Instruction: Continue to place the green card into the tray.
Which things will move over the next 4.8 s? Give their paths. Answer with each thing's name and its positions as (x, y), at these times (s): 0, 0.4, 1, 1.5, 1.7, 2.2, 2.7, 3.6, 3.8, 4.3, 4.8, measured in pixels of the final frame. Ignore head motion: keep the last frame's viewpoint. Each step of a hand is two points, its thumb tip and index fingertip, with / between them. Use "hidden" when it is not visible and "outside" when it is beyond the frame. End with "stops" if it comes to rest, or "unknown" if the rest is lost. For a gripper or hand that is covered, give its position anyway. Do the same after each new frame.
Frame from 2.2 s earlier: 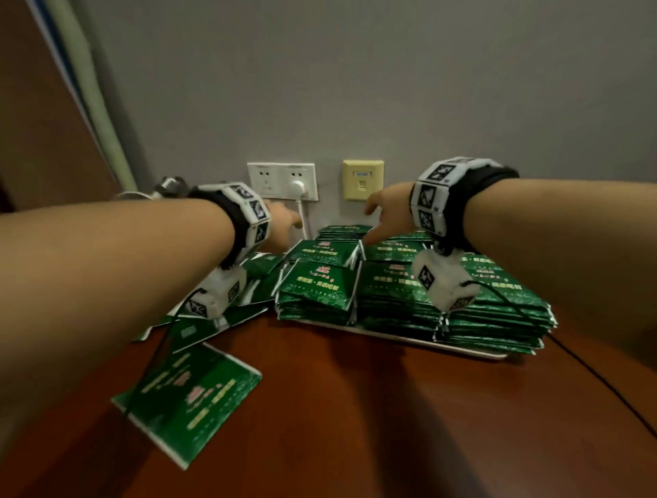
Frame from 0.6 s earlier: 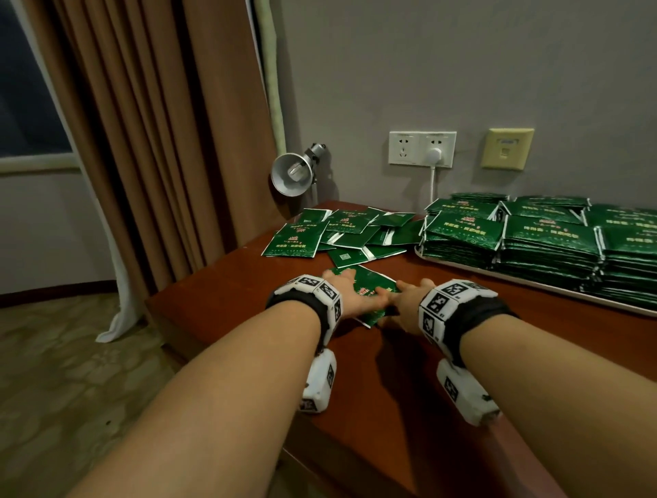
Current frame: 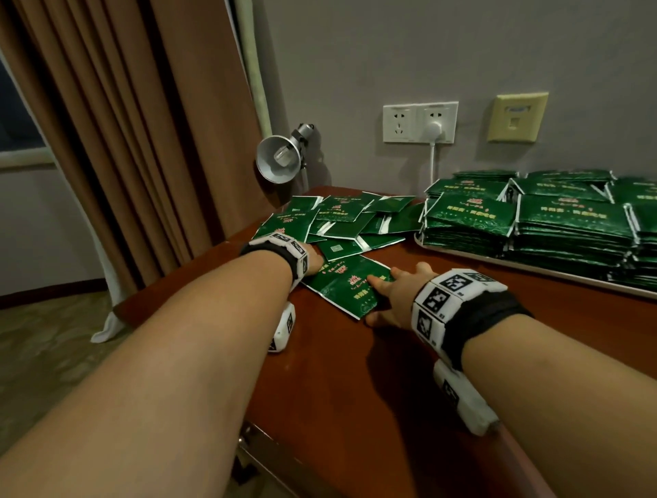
green card packet: (351, 283) (354, 284) (450, 349) (466, 364) (468, 361) (521, 369) (545, 389) outside outside outside outside
green card packet: (285, 227) (287, 231) (450, 321) (427, 320) (429, 321) (420, 311) (462, 364) (617, 177) (625, 132) (598, 160) (607, 160)
right hand: (363, 321)/(367, 274) (367, 317)/(375, 277) (471, 391)/(476, 332) (469, 418)/(459, 294) (471, 405)/(458, 295) (509, 384)/(550, 341) (541, 434)/(576, 382) outside outside outside outside

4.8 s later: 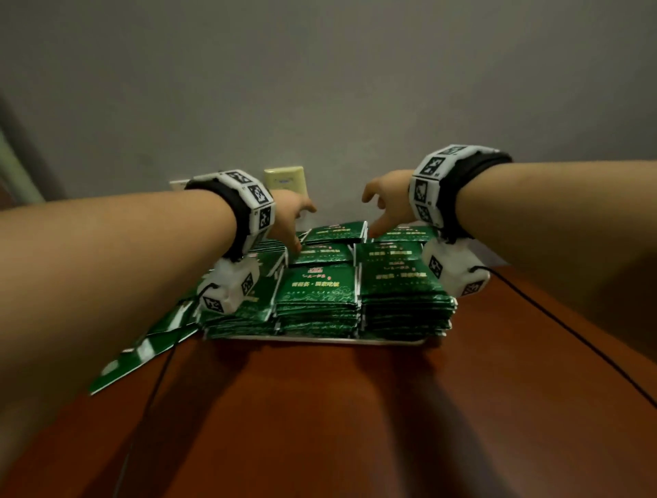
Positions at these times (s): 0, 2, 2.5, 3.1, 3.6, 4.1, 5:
green card packet: hidden hidden (78, 322) (68, 341) outside outside (181, 461)
green card packet: hidden hidden hidden hidden (39, 479) outside outside

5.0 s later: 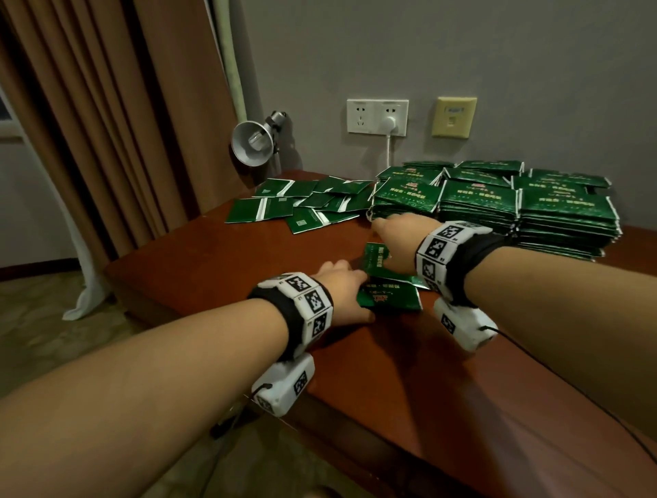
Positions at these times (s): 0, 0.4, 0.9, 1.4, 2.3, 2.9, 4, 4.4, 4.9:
green card packet: (388, 265) (392, 263) (433, 279) (451, 310) (436, 295) (430, 307) (466, 256) (473, 195) (416, 174)
green card packet: (389, 296) (387, 296) (383, 296) (375, 306) (359, 330) (384, 350) (414, 277) (414, 159) hidden
left hand: (374, 316)/(363, 285) (372, 313)/(369, 278) (372, 312)/(368, 273) (374, 334)/(355, 285) (389, 272)/(390, 281) (395, 317)/(371, 303) (396, 303)/(412, 241) (395, 183)/(412, 145) (413, 172)/(431, 159)
right hand: (388, 257)/(382, 236) (379, 282)/(402, 244) (418, 263)/(458, 263) (453, 286)/(445, 264) (436, 259)/(445, 250) (431, 335)/(444, 290) (465, 292)/(482, 239) (464, 227)/(485, 183) (413, 199)/(432, 167)

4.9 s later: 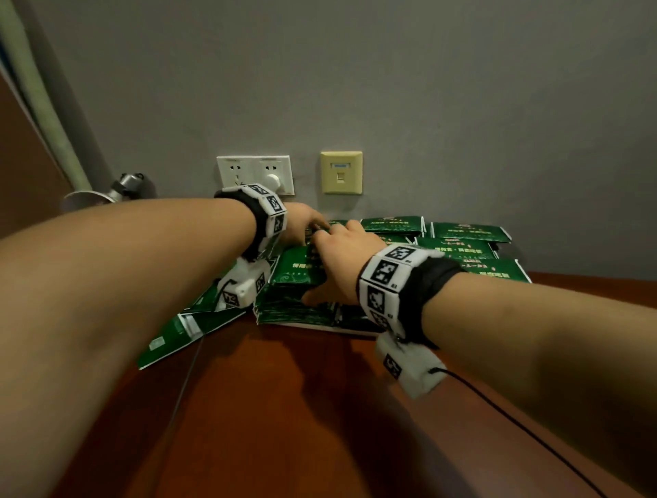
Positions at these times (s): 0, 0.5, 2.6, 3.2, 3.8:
green card packet: (303, 263) (281, 266) (300, 278) stops
green card packet: hidden hidden (201, 467) (275, 474) outside
left hand: (305, 248)/(325, 226) (211, 270)/(234, 252) outside outside outside
right hand: (305, 298)/(323, 245) (265, 307)/(300, 249) outside/(214, 497) (296, 467)/(346, 449) (300, 460)/(307, 442)

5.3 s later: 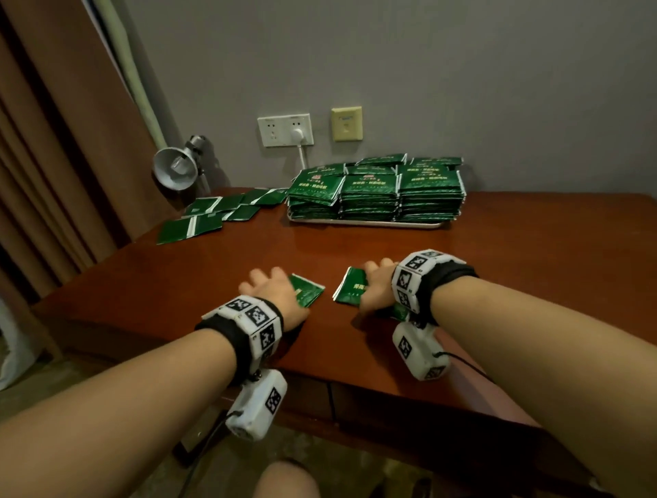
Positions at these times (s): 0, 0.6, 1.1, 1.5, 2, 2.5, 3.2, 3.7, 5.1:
green card packet: (303, 290) (306, 280) (354, 178) (377, 158) (368, 167) stops
green card packet: (354, 286) (358, 282) (411, 163) (415, 145) stops
green card packet: (190, 227) (190, 227) (190, 227) hidden hidden hidden (200, 227) (223, 235) (296, 274)
green card packet: (241, 213) (241, 213) (241, 213) (241, 213) (241, 213) (241, 213) (238, 210) (252, 214) (340, 274)
left hand: (306, 313)/(278, 282) (319, 311)/(289, 266) (352, 200)/(347, 164) (374, 175)/(371, 149) (355, 158)/(354, 133) (216, 228)/(218, 204) (211, 239)/(205, 224) (223, 257)/(225, 242) (282, 304)/(284, 298)
right hand: (358, 308)/(370, 277) (350, 325)/(368, 278) (416, 193)/(419, 158) (421, 168)/(421, 139) (403, 164)/(398, 138) (280, 224)/(276, 196) (236, 231)/(245, 226) (248, 252)/(260, 248) (344, 317)/(334, 298)

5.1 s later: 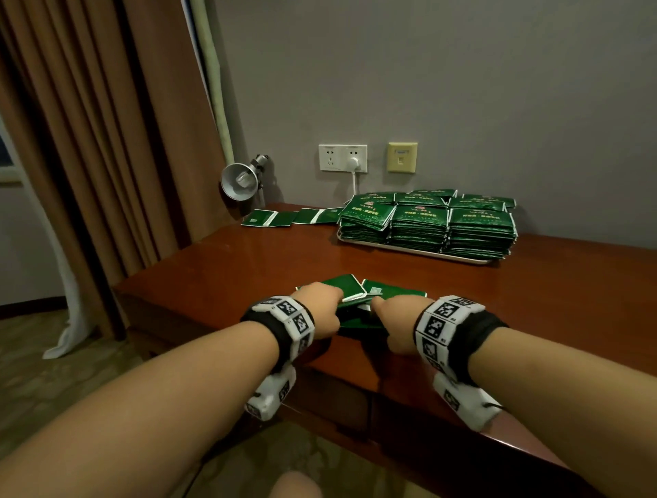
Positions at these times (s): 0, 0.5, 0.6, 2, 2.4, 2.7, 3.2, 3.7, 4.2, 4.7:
green card packet: (342, 290) (333, 306) (338, 305) (331, 333) (349, 298) (381, 236) (391, 168) (392, 175) (384, 189) hidden
green card packet: (388, 295) (389, 316) (386, 315) (391, 333) (409, 312) (429, 256) (480, 172) (477, 185) (477, 194) hidden
left hand: (331, 315)/(333, 310) (314, 294)/(313, 276) (331, 308)/(338, 289) (343, 357)/(333, 320) (350, 329)/(351, 281) (379, 263)/(385, 220) (390, 186)/(393, 163) (391, 188)/(394, 171) (392, 183)/(398, 171) (344, 195)/(349, 186)
right hand: (388, 335)/(380, 317) (392, 312)/(402, 286) (381, 322)/(395, 292) (395, 363)/(403, 315) (413, 344)/(419, 300) (431, 281)/(435, 243) (478, 193)/(488, 168) (479, 199)/(482, 182) (465, 191)/(468, 174) (398, 205)/(398, 184)

